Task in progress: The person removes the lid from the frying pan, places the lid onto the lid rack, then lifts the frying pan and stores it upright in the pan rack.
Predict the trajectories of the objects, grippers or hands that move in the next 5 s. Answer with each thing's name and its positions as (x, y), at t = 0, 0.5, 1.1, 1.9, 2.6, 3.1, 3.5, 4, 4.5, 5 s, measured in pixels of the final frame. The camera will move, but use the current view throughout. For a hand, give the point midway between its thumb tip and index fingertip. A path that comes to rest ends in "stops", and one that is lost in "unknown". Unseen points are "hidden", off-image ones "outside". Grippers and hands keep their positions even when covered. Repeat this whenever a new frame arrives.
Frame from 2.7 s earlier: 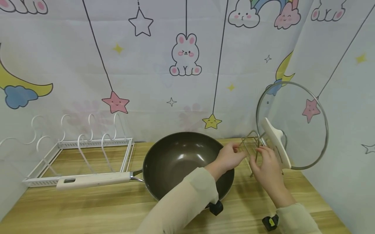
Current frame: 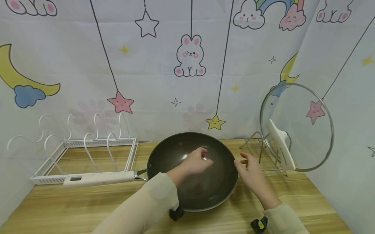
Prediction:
left hand: (206, 155) (200, 159) (190, 160) (183, 163) (177, 163) (173, 163) (170, 164) (164, 164) (151, 162) (145, 169)

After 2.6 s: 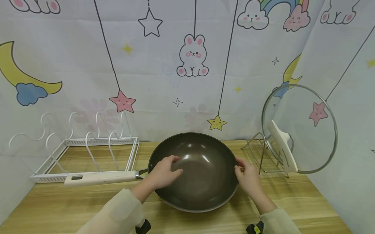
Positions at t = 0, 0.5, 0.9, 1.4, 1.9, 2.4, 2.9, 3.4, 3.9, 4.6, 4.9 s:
dark frying pan with cream handle: (193, 171) (193, 171) (193, 171) (193, 171) (193, 171) (193, 171) (193, 171) (194, 169) (195, 165) (196, 162) (196, 160)
left hand: (178, 163) (174, 164) (171, 164) (166, 164) (152, 162) (146, 169) (144, 175) (145, 173) (147, 169) (148, 167) (149, 166)
right hand: (231, 161) (232, 161) (232, 161) (232, 161) (232, 161) (232, 161) (232, 161) (231, 158) (230, 154) (230, 150) (230, 148)

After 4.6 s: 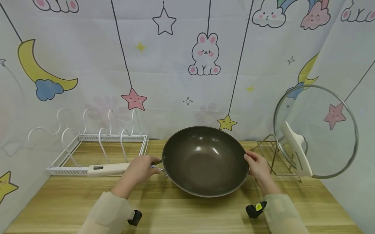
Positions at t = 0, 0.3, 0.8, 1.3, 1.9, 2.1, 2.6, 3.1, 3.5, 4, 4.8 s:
dark frying pan with cream handle: (206, 161) (205, 159) (206, 156) (206, 154) stops
right hand: (240, 151) (240, 149) (239, 146) (238, 144) (238, 142) (238, 144) (240, 153) (239, 154) (240, 152) (239, 151) (238, 149)

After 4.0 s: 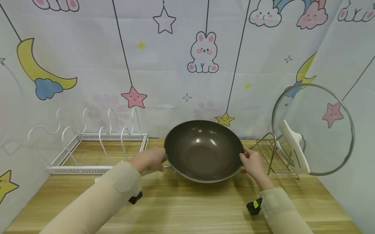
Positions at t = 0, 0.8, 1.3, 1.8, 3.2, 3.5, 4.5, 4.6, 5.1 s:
left hand: (161, 166) (161, 168) (161, 170) (160, 172) (162, 178) (163, 179) (166, 182) (167, 183) (170, 184)
right hand: (238, 149) (237, 147) (237, 145) (236, 143) (232, 139) (232, 139) (230, 137) (230, 137) (231, 140)

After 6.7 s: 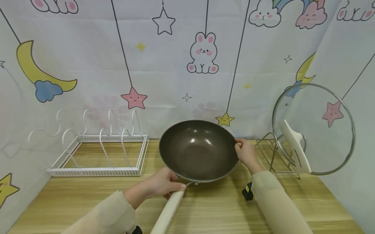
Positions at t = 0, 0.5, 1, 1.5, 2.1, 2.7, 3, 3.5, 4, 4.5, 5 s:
left hand: (180, 188) (183, 186) (187, 185) (190, 185) (192, 185) (193, 185) (196, 186) (198, 184) stops
right hand: (232, 140) (231, 138) (230, 136) (229, 135) (231, 138) (231, 145) (231, 143) (231, 141) (230, 140) (231, 142) (232, 149)

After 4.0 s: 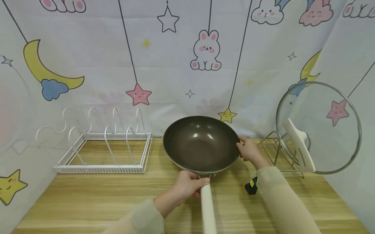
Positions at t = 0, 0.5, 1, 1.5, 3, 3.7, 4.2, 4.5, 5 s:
left hand: (205, 181) (203, 180) (203, 180) (202, 180) (209, 185) (212, 188) (213, 189) (214, 192) (215, 193)
right hand: (233, 138) (234, 141) (235, 147) (235, 150) (233, 154) (227, 161) (221, 167) (217, 170) (211, 174)

